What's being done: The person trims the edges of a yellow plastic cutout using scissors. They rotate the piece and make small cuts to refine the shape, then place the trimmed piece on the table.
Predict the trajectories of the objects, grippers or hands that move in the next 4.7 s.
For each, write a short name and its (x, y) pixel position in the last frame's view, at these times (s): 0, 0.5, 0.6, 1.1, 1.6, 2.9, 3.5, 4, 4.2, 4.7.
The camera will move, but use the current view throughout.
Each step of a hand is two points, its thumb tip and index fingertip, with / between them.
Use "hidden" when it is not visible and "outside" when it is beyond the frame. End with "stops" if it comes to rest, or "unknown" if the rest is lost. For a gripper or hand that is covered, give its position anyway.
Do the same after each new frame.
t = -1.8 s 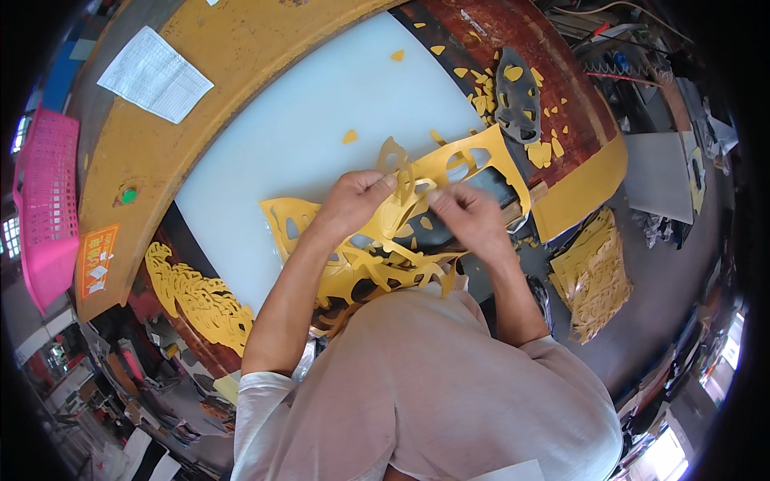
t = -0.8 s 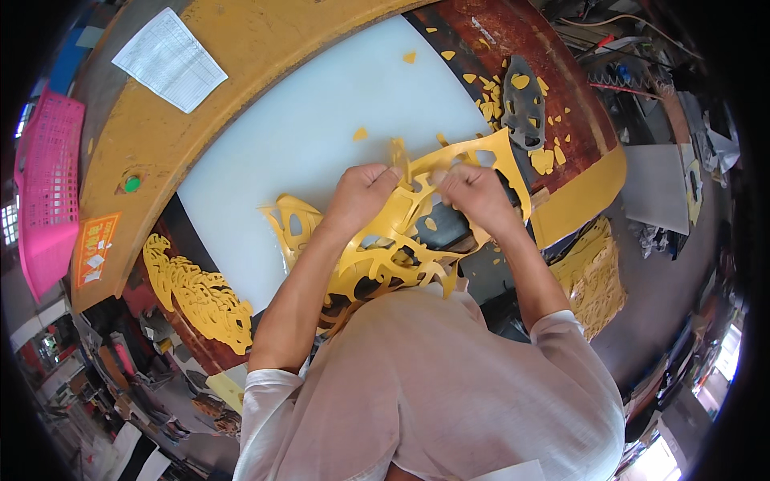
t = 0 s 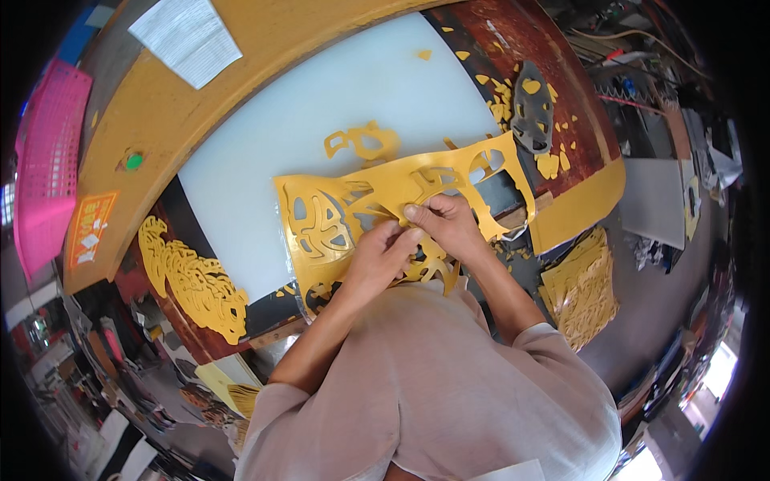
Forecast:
large yellow perforated sheet: (391, 198) (395, 202) (394, 196) (396, 188) (395, 200) (409, 198) (402, 192) (405, 193) (405, 192) (403, 198)
teal-handled scissors: hidden hidden hidden hidden outside (445, 231) (454, 209) (463, 234) (461, 254) (451, 239)
left hand: (414, 230)/(409, 243) (407, 234)/(406, 248) (406, 224)/(408, 237) (396, 198)/(395, 215) (398, 200)/(434, 207) (431, 201)/(441, 206) (423, 183)/(437, 179) (417, 183)/(437, 180) (419, 183)/(437, 181) (426, 188)/(440, 180)
right hand: (405, 215)/(408, 219) (415, 207)/(413, 213) (416, 208)/(415, 217) (424, 221)/(442, 227) outside (459, 240)/(450, 230) (456, 229)/(464, 191) (465, 254)/(469, 216) (454, 263)/(466, 229) (452, 250)/(468, 210)

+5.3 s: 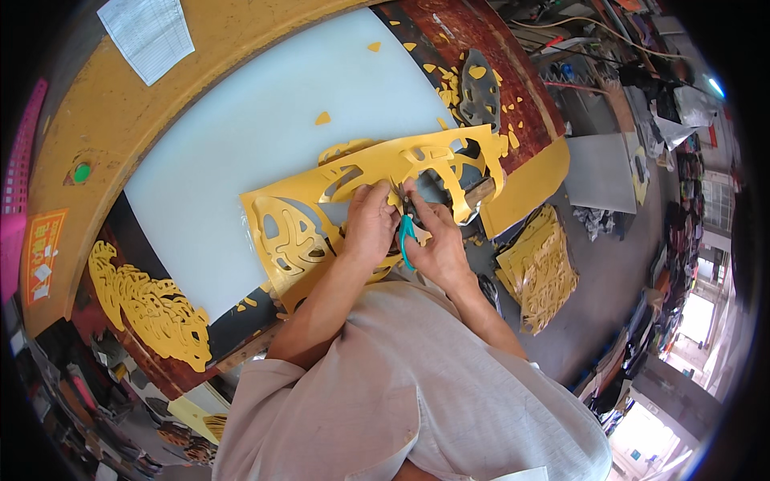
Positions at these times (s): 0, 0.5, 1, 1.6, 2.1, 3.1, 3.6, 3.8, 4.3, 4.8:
large yellow perforated sheet: (361, 183) (361, 186) (369, 189) (385, 207) (385, 206) (384, 211) (382, 215) (382, 216) (379, 221) (378, 223)
left hand: (382, 180)/(389, 179) (391, 185)/(396, 190) (401, 195)/(407, 206) (387, 190)/(388, 181) (389, 189)/(399, 184) (390, 195)/(398, 187) (392, 197)/(400, 190) (393, 198)/(399, 191) (393, 205)/(400, 194) (394, 208)/(401, 195)
right hand: (406, 235)/(414, 191) (409, 230)/(414, 188) (413, 235)/(419, 201) (399, 244)/(412, 205) (398, 246)/(409, 209) (400, 248)/(409, 213) (397, 245)/(401, 217) (400, 243)/(403, 219) (409, 235)/(400, 222) (414, 231)/(399, 226)

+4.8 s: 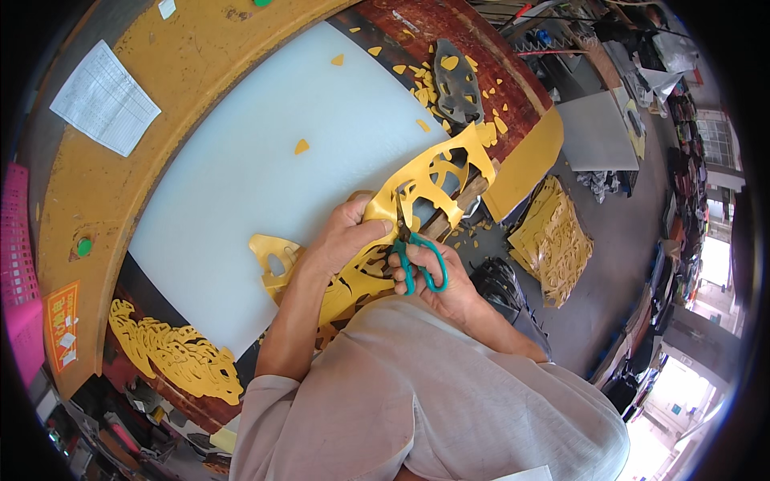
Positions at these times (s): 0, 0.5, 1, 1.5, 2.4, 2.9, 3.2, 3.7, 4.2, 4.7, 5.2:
large yellow perforated sheet: (375, 242) (375, 244) (375, 238) (381, 238) (379, 232) (378, 231) (377, 232) (373, 231) (382, 224) stops
teal-handled scissors: (407, 238) (407, 235) (408, 234) (440, 206) (437, 267) (430, 266) (419, 265) (407, 253) (410, 250) (415, 259) (426, 254)
left hand: (388, 225)/(394, 210) (389, 225)/(393, 214) (387, 219)/(392, 209) (388, 223)/(394, 214) (368, 224)/(371, 222) (367, 224)/(369, 224) (369, 224)/(371, 225) (366, 227)/(369, 220) (381, 227)/(386, 221) (386, 233)/(389, 231) (394, 232)/(400, 227)
right hand: (410, 247)/(396, 242) (408, 241)/(394, 239) (414, 246)/(396, 242) (419, 214)/(436, 186) (439, 285)/(422, 255) (430, 284)/(414, 255) (418, 282)/(404, 253) (397, 275)/(389, 249) (404, 267)/(408, 230) (406, 276)/(405, 241) (417, 273)/(417, 232)

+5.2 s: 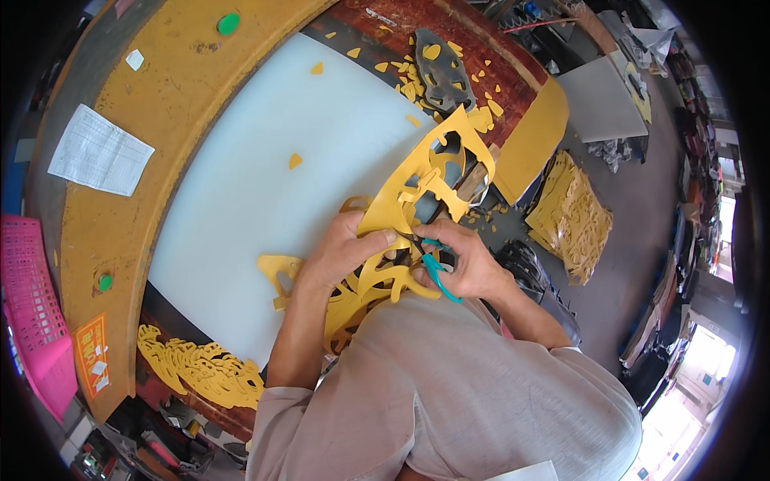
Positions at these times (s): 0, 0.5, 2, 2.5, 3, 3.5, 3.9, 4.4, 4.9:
large yellow perforated sheet: (383, 224) (383, 224) (388, 224) (387, 224) (387, 225) (385, 229) (382, 227) (383, 213) (406, 217)
teal-handled scissors: (428, 253) (426, 260) (414, 263) (413, 260) (412, 254) (411, 249) (413, 247) (410, 212) (462, 186)
left hand: (393, 235)/(399, 229) (390, 238)/(395, 232) (387, 228)/(392, 224) (387, 231)/(392, 227) (389, 234)/(393, 231) (388, 239)/(393, 238) (380, 238)/(384, 236) (378, 228)/(384, 221) (397, 229)/(392, 182)
right hand: (421, 272)/(416, 232) (419, 273)/(416, 237) (400, 276)/(409, 238) (399, 274)/(406, 241) (398, 266)/(394, 259) (397, 261)/(395, 265) (403, 261)/(397, 263) (399, 229)/(407, 196) (443, 205)/(445, 179)

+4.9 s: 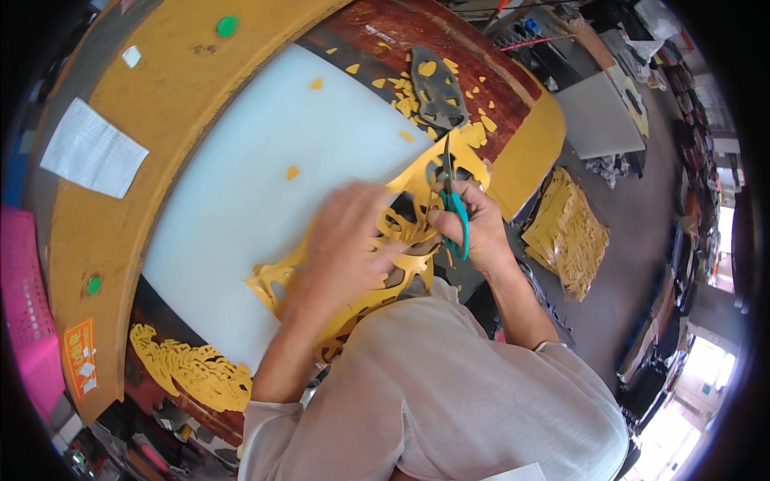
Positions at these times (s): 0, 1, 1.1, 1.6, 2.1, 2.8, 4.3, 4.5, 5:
large yellow perforated sheet: (397, 228) (312, 294) stops
teal-handled scissors: (451, 198) (402, 205) (391, 207) (335, 277) (334, 263) (370, 252) (378, 291) stops
yellow plastic cutout: (403, 247) (282, 258) (286, 274) (350, 306) (350, 290) (334, 311) (343, 318) stops
left hand: (387, 239)/(382, 194) (238, 244)/(265, 245) (229, 252)/(251, 254) (326, 259)/(336, 254) (323, 267)/(331, 266) (310, 292)/(316, 284) (334, 305)/(336, 304) stops
right hand: (432, 216)/(435, 192) (396, 244)/(378, 196) (376, 238)/(373, 184) (350, 271)/(331, 241) (358, 254)/(347, 260) (398, 280)/(362, 255) (392, 293)/(345, 283) (386, 300)/(348, 286) (385, 298)/(348, 286)

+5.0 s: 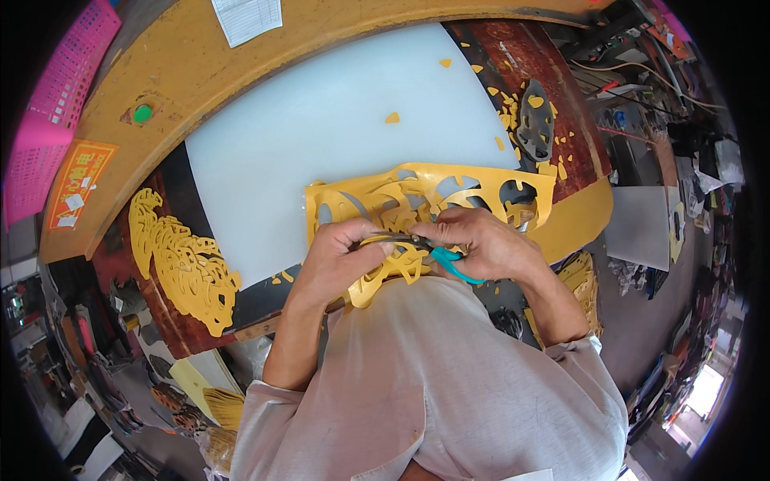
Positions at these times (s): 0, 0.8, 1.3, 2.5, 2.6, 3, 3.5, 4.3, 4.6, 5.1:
teal-handled scissors: (434, 251) (433, 251) (445, 228) (441, 230) (444, 236) (432, 249) (433, 249) (437, 241) (427, 208) (422, 209)
left hand: (386, 247)/(386, 248) (387, 247)/(386, 247) (380, 236)/(380, 243) (382, 243)/(378, 250) (381, 243)/(378, 249) (380, 240)/(376, 246) (380, 239)/(377, 245) (368, 225)/(381, 228) (378, 224)/(391, 226) (387, 223)/(391, 221)
right hand: (437, 259)/(412, 231) (439, 255)/(412, 230) (436, 247)/(418, 199) (432, 252)/(415, 206) (434, 256)/(414, 207) (435, 266)/(407, 225) (432, 264)/(408, 227) (425, 259)/(409, 211) (408, 232)/(405, 188) (406, 239)/(402, 190)

